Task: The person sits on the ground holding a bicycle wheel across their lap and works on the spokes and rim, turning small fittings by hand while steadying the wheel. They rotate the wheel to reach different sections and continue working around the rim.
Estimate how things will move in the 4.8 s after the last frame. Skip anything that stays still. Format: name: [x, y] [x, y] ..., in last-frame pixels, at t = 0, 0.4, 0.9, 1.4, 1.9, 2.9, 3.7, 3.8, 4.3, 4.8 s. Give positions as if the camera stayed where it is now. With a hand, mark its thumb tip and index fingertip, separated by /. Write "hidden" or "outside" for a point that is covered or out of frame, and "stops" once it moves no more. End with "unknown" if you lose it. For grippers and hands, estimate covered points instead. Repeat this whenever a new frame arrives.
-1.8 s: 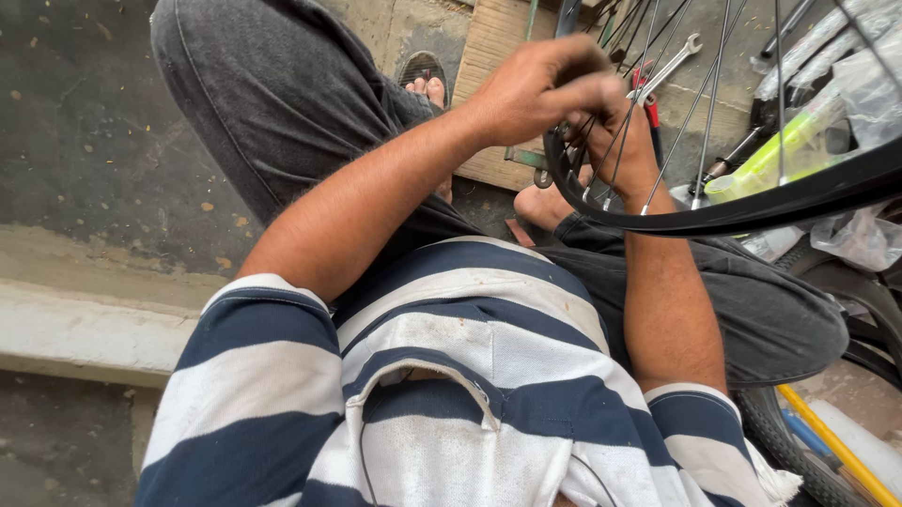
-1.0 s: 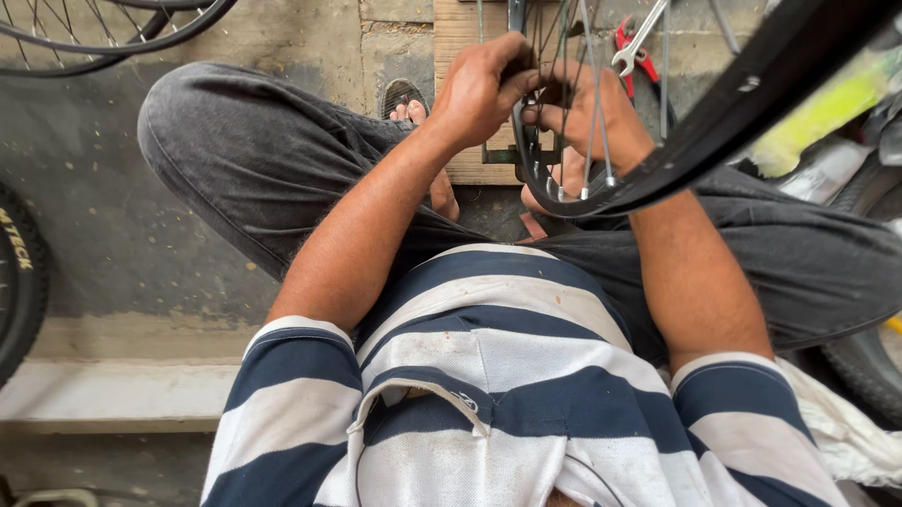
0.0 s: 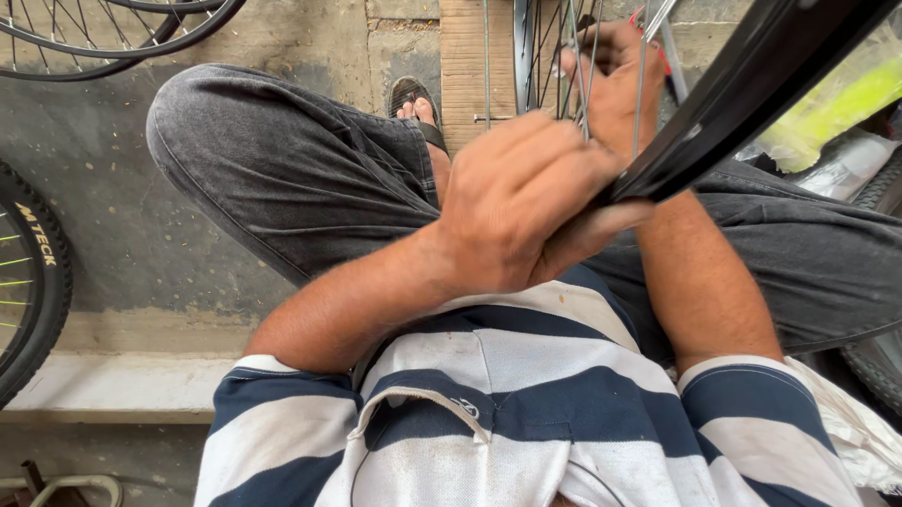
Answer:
black spoked bicycle wheel: [669, 77] [673, 78] [669, 80] [666, 78] [669, 68] [668, 73] [667, 70] [667, 73] [673, 72] [672, 54]
small round metal spoke wrench: [569, 59] [576, 55] [576, 59] [584, 57] [590, 55] [580, 59] [580, 57] [581, 59] [572, 68] [571, 111]
left hand: [613, 228]/[591, 178] [526, 193]/[529, 161] [536, 198]/[536, 167] [563, 218]/[553, 194] [483, 93]/[470, 98] [476, 108]/[469, 126] [525, 194]/[518, 165] [540, 205]/[534, 171] [540, 214]/[534, 176] [563, 83]/[561, 52]
right hand: [563, 58]/[579, 42] [579, 52]/[590, 38] [578, 56]/[591, 46] [588, 53]/[599, 40] [594, 51]/[604, 39] [584, 55]/[595, 43] [581, 52]/[593, 39] [582, 55]/[595, 42] [576, 64]/[587, 52] [572, 116]/[571, 86]

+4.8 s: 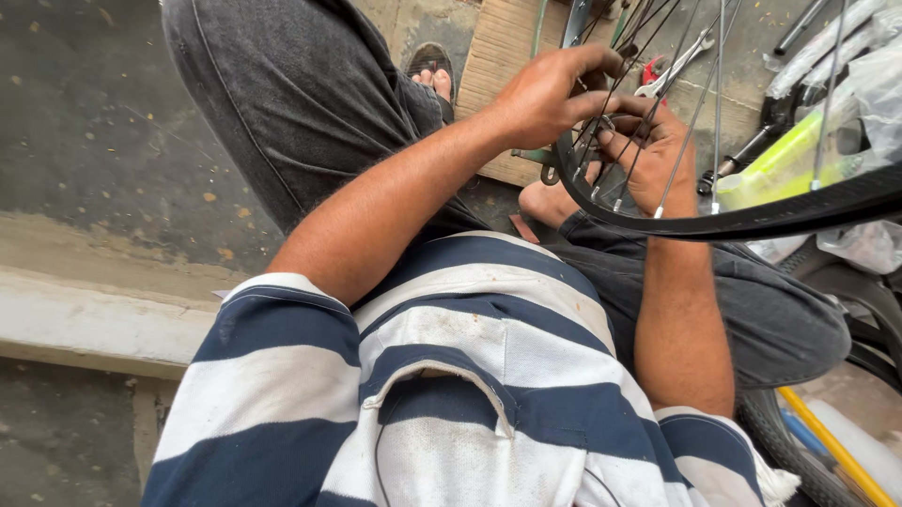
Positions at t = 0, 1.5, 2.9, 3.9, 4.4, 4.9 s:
black spoked bicycle wheel: [712, 106] [747, 97] [732, 104] [730, 114] [728, 124] [690, 132]
small round metal spoke wrench: [602, 128] [586, 154] [594, 148] [582, 142] [568, 79] [572, 108]
left hand: [611, 100]/[615, 70] [590, 131]/[596, 117] [607, 173]/[586, 143] [603, 90]/[599, 67] [607, 104]/[605, 9] [600, 108]/[598, 13]
right hand: [603, 133]/[607, 105] [571, 180]/[591, 167] [626, 216]/[640, 210] [590, 153]/[582, 125] [578, 119]/[576, 78] [572, 116]/[564, 104]

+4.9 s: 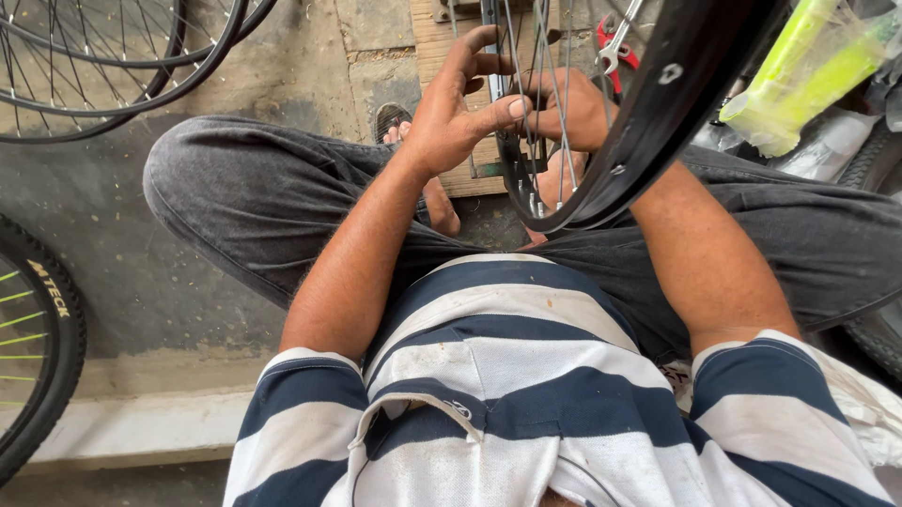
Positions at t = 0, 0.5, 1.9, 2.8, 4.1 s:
black spoked bicycle wheel: [627, 92] [649, 82] [639, 80] [624, 88] [640, 89]
small round metal spoke wrench: [510, 116] [525, 139] hidden [516, 163] [510, 130]
left hand: [518, 112]/[490, 30] [529, 109]/[500, 31] [540, 106]/[506, 30] [526, 104]/[500, 40] [521, 86]/[499, 23]
right hand: [513, 122]/[505, 113] [524, 129]/[521, 116] [490, 138]/[510, 109] [536, 165]/[505, 146] [515, 143]/[501, 115]

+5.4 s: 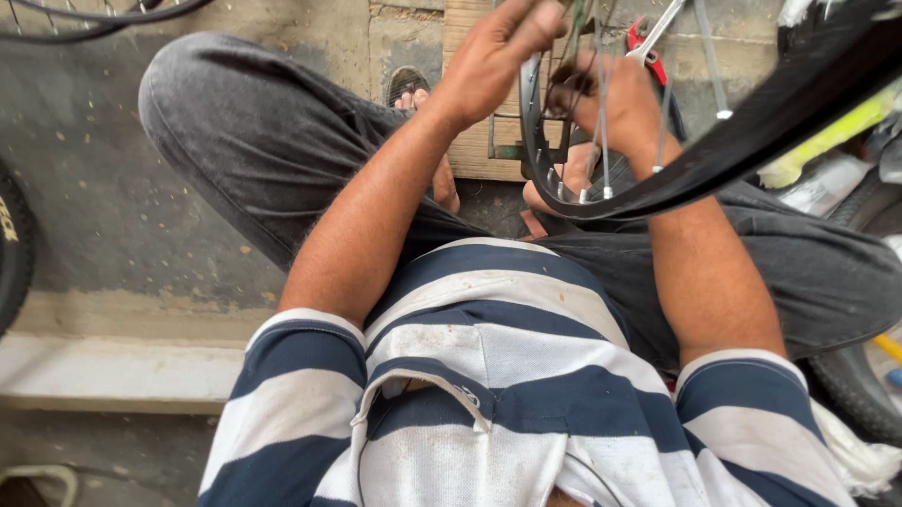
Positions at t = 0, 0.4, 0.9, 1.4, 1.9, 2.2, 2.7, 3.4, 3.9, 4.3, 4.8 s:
black spoked bicycle wheel: [684, 85] [678, 70] [677, 71] [681, 75] [690, 89] [676, 95] [670, 102] [679, 83] stops
small round metal spoke wrench: [554, 101] [554, 101] [552, 120] [534, 113] [552, 165] [529, 113] [537, 92] [598, 54] stops
left hand: [551, 21]/outside [584, 54]/outside [595, 62]/[585, 2] [582, 64]/[578, 9] [595, 65]/[586, 44] [562, 69]/[556, 26] [569, 53]/[550, 9] [526, 188]/[530, 148] [527, 193]/[536, 161] stops
right hand: [553, 95]/[558, 77] [555, 98]/[554, 84] [560, 116]/[559, 91] [530, 121]/[534, 84] [572, 178]/[542, 139] [513, 138]/[534, 102] [539, 90]/[542, 74] [610, 58]/[608, 37] [614, 58]/[610, 37] [609, 59]/[608, 40] [605, 62]/[602, 42]

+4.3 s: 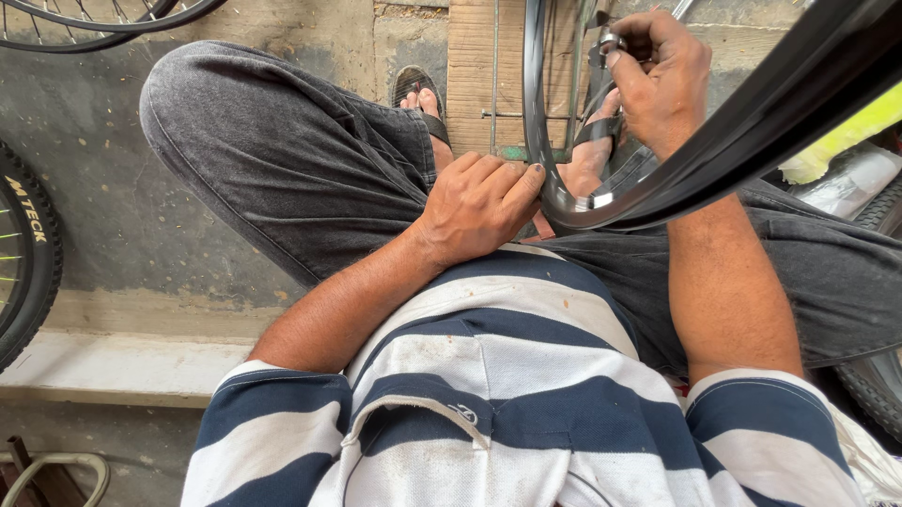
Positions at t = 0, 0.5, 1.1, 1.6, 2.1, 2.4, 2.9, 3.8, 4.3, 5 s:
black spoked bicycle wheel: [691, 85] [690, 84] [680, 64] [696, 66] [692, 59] [687, 68] [690, 69] [688, 66] [696, 56] [701, 41]
small round metal spoke wrench: [609, 45] [607, 52] [555, 116] [554, 103] [578, 116] [588, 110] [588, 102] [588, 85] [560, 98] [564, 96]
left hand: [533, 196]/[539, 166] [534, 200]/[540, 170] [582, 50]/outside [585, 61]/[567, 8] [590, 63]/[569, 19] [601, 85]/[570, 66] [605, 89]/[571, 76] [570, 37]/[570, 33] [557, 63]/[556, 47] [572, 76]/[550, 53]
right hand: [620, 53]/[619, 34] [615, 57]/[612, 36] [560, 112]/[555, 87] [540, 100]/[549, 87] [570, 90]/[582, 72] [578, 91]/[587, 85] [575, 125]/[567, 109] [588, 90]/[585, 66] [552, 99]/[548, 82] [564, 106]/[562, 67]

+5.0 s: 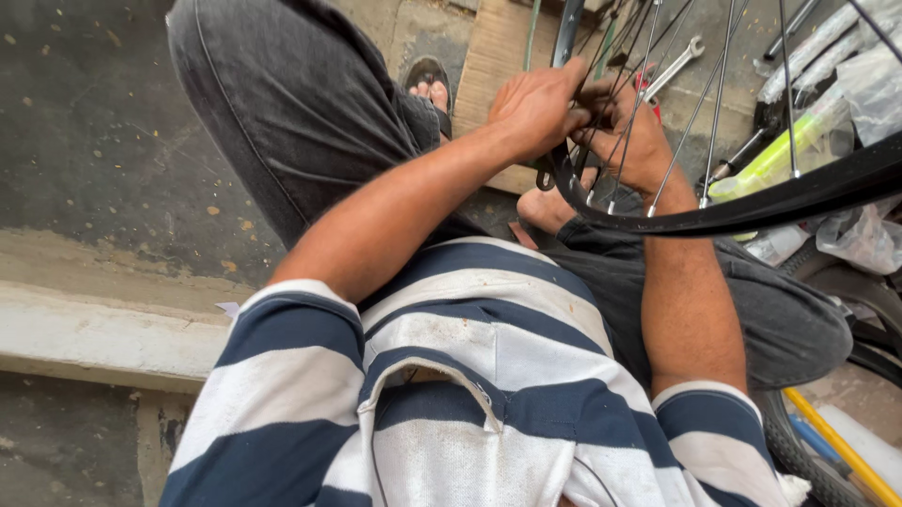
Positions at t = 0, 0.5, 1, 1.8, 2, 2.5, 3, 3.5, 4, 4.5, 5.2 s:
black spoked bicycle wheel: [705, 99] [714, 112] [684, 135] [699, 136] [701, 134] [692, 131] [670, 134] [783, 132] [704, 126] [701, 130] [746, 134]
small round metal spoke wrench: [578, 118] [595, 124] [562, 121] [567, 123] [571, 115] [563, 127] [579, 113] [596, 97] [613, 81] stops
left hand: [588, 102]/[575, 76] [605, 94]/[594, 83] [587, 80]/[577, 71] [589, 80]/[584, 71] [590, 83]/[584, 76] [575, 118]/[576, 92] [560, 116]/[558, 83] [721, 223]/[710, 162] [548, 197]/[565, 170] [551, 203]/[564, 176] [634, 236]/[633, 201]
right hand: [576, 128]/[581, 92] [601, 124]/[597, 105] [561, 135]/[571, 112] [573, 133]/[569, 109] [568, 125]/[563, 113] [566, 139]/[576, 103] [579, 139]/[577, 77] [608, 106]/[570, 111] [623, 79]/[628, 65] stops

